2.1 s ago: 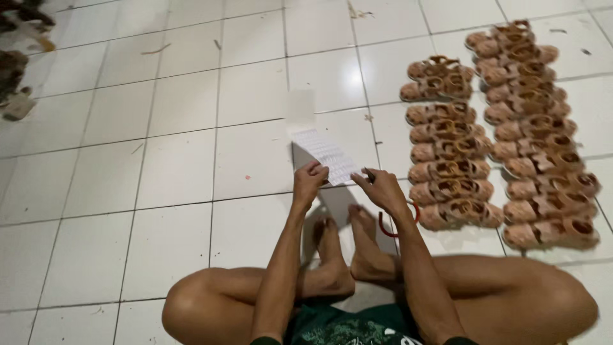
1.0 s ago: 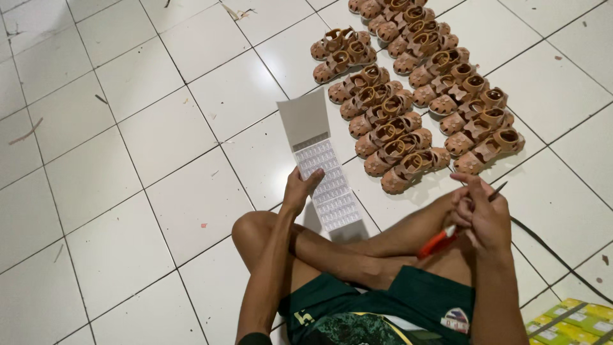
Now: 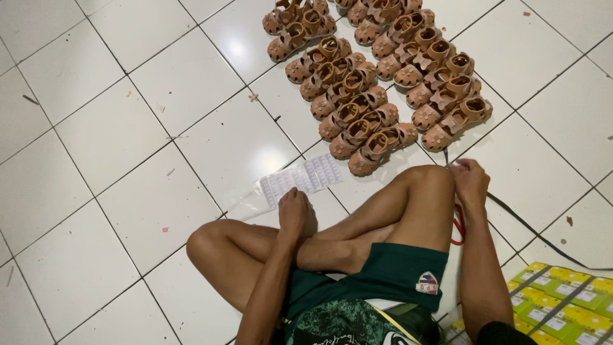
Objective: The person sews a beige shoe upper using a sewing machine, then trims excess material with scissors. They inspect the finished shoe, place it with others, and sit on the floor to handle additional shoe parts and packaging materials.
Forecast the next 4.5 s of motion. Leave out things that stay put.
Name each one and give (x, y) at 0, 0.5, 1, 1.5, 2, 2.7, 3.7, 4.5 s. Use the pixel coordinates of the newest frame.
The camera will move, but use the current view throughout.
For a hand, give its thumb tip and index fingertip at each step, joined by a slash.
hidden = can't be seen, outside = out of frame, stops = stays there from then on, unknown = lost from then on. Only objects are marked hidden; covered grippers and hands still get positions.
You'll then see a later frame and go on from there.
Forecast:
white sticker label sheet: (285, 185) (297, 190) stops
beige child's sandal: (382, 149) (382, 149) (384, 148) (383, 151) (369, 152) (368, 154) (369, 152) (381, 150)
left hand: (309, 201)/(303, 191) (314, 205)/(314, 201) (314, 201)/(314, 198) (313, 198)/(314, 198) (307, 192)/(305, 187) (309, 197)/(305, 187) (311, 198)/(305, 186) (321, 191)/(316, 176)
right hand: (450, 161)/(457, 158) (360, 177)/(369, 162) (370, 164)/(382, 151) (373, 141)/(380, 134) (362, 137)/(372, 129) (353, 150)/(358, 144) (341, 162)/(344, 156) (354, 175)/(353, 170)

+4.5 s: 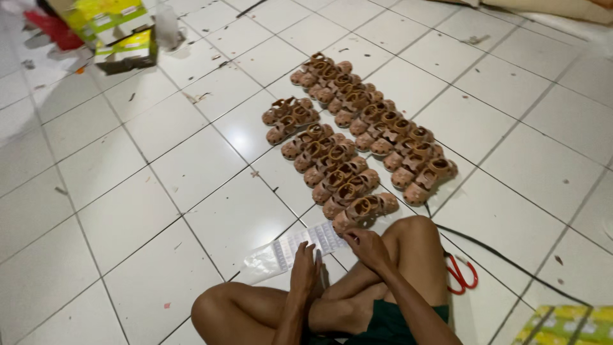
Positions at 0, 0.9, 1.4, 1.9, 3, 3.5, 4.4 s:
left hand: (319, 257)/(312, 243) (317, 262)/(315, 244) (276, 247)/(271, 240) (195, 138)/(192, 143) outside outside outside
right hand: (346, 237)/(345, 234) (310, 174)/(312, 173) (267, 182)/(276, 195) (244, 105)/(249, 129) outside outside outside

